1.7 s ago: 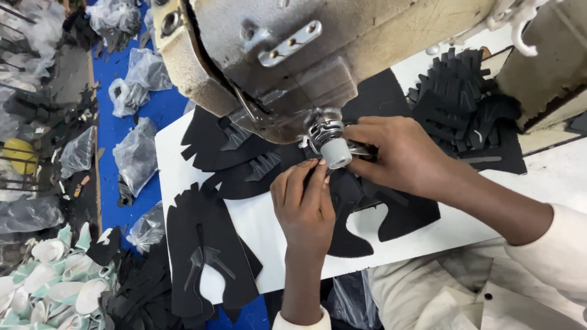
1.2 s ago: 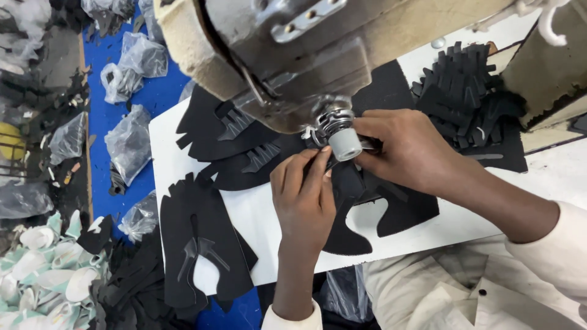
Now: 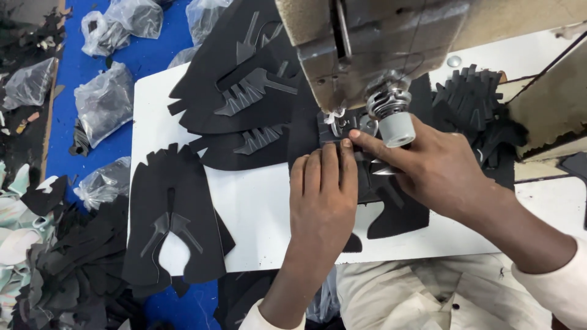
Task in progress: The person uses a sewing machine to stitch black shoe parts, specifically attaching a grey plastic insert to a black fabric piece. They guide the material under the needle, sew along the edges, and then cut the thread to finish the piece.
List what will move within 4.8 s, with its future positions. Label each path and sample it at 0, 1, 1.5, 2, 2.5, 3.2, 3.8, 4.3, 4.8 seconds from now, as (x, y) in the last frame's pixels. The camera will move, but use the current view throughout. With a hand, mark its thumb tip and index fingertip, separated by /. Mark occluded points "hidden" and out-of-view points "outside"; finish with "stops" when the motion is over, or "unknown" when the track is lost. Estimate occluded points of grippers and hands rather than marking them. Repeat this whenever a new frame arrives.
black shoe upper with grey inserts: (353, 151) (357, 153) (353, 149) (348, 152) (347, 152) (379, 132) (369, 133) (368, 133) (348, 137)
metal thread snips: (385, 170) hidden hidden hidden (397, 161) (359, 175) (359, 176) (369, 172) (396, 151)
left hand: (340, 172)/(342, 141) (347, 162)/(326, 151) (332, 153)/(315, 140) (331, 149)/(283, 123) (327, 131)/(316, 98) (329, 110)/(347, 94) (330, 112)/(353, 91) (329, 120)/(351, 91) (333, 127)/(314, 101)
right hand: (400, 168)/(351, 134) (447, 119)/(445, 114) (443, 134)/(419, 125) (431, 139)/(387, 138) (413, 149)/(354, 133) (375, 171)/(341, 136) (375, 173)/(342, 137) (385, 171)/(344, 139) (409, 152)/(358, 119)

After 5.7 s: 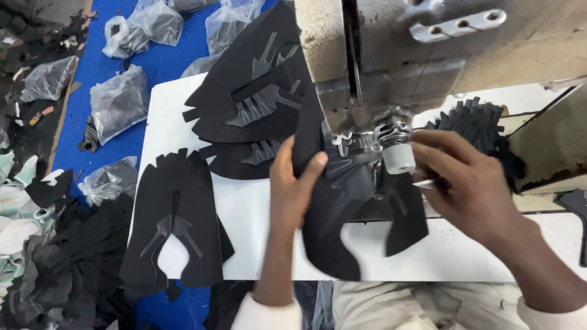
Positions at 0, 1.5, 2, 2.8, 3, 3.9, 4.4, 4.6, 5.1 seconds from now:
black shoe upper with grey inserts: (353, 165) (378, 185) (381, 182) (381, 185) (381, 184) (379, 186) (375, 180) (375, 175) (362, 168)
metal thread snips: (427, 182) (405, 153) (401, 150) (403, 146) (411, 135) (400, 147) hidden hidden hidden
left hand: (324, 157)/(304, 134) (365, 176)/(364, 162) (362, 178)/(360, 164) (362, 181)/(358, 169) (365, 182)/(361, 166) (364, 183)/(361, 166) (363, 183)/(364, 162) (364, 182)/(366, 161) (339, 172)/(304, 153)
right hand: (421, 185)/(409, 145) (395, 165)/(385, 148) (389, 161)/(392, 145) (389, 162)/(384, 145) (392, 148)/(389, 142) (392, 163)/(389, 147) (375, 153)/(377, 144) (370, 154)/(371, 151) (369, 154)/(381, 154)

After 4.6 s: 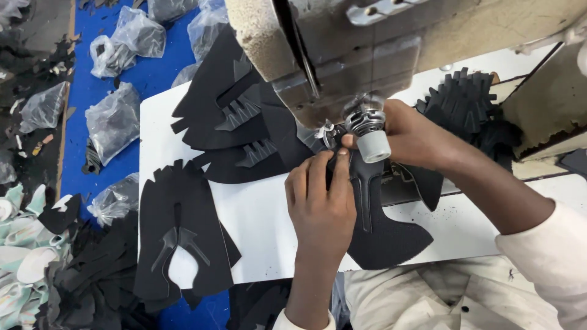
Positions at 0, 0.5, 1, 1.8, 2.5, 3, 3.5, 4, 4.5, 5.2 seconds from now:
black shoe upper with grey inserts: (356, 163) (344, 158) (357, 158) (352, 153) (343, 154) (363, 147) (396, 142) (382, 143) (342, 146) (344, 149)
metal thread snips: hidden hidden hidden hidden hidden (392, 180) (364, 198) (358, 190) (396, 159) (388, 164)
left hand: (345, 172)/(343, 151) (321, 165)/(285, 151) (342, 169)/(303, 158) (338, 155)/(307, 126) (327, 158)/(292, 133) (326, 148)/(320, 93) (328, 125)/(339, 109) (331, 121)/(349, 101) (329, 147)/(297, 121) (327, 141)/(304, 112)
right hand: (348, 143)/(350, 139) (348, 143)/(361, 141) (345, 140)/(333, 124) (359, 135)/(356, 127) (384, 159)/(350, 142) (412, 171)/(342, 154) (378, 188)/(338, 153) (364, 189)/(336, 151) (406, 154)/(354, 132) (403, 166)/(354, 131)

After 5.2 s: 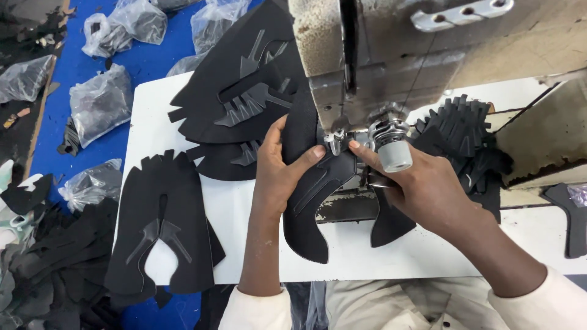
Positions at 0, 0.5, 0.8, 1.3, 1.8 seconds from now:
metal thread snips: (381, 182) (380, 183) (420, 166) (398, 190) (401, 180)
left hand: (324, 149)/(303, 117) (320, 140)/(304, 115) (331, 164)/(300, 142) (325, 159)/(314, 147) (323, 153)/(314, 142)
right hand: (394, 185)/(352, 143) (391, 186)/(351, 145) (416, 168)/(407, 132) (384, 198)/(369, 154) (381, 182)/(372, 149)

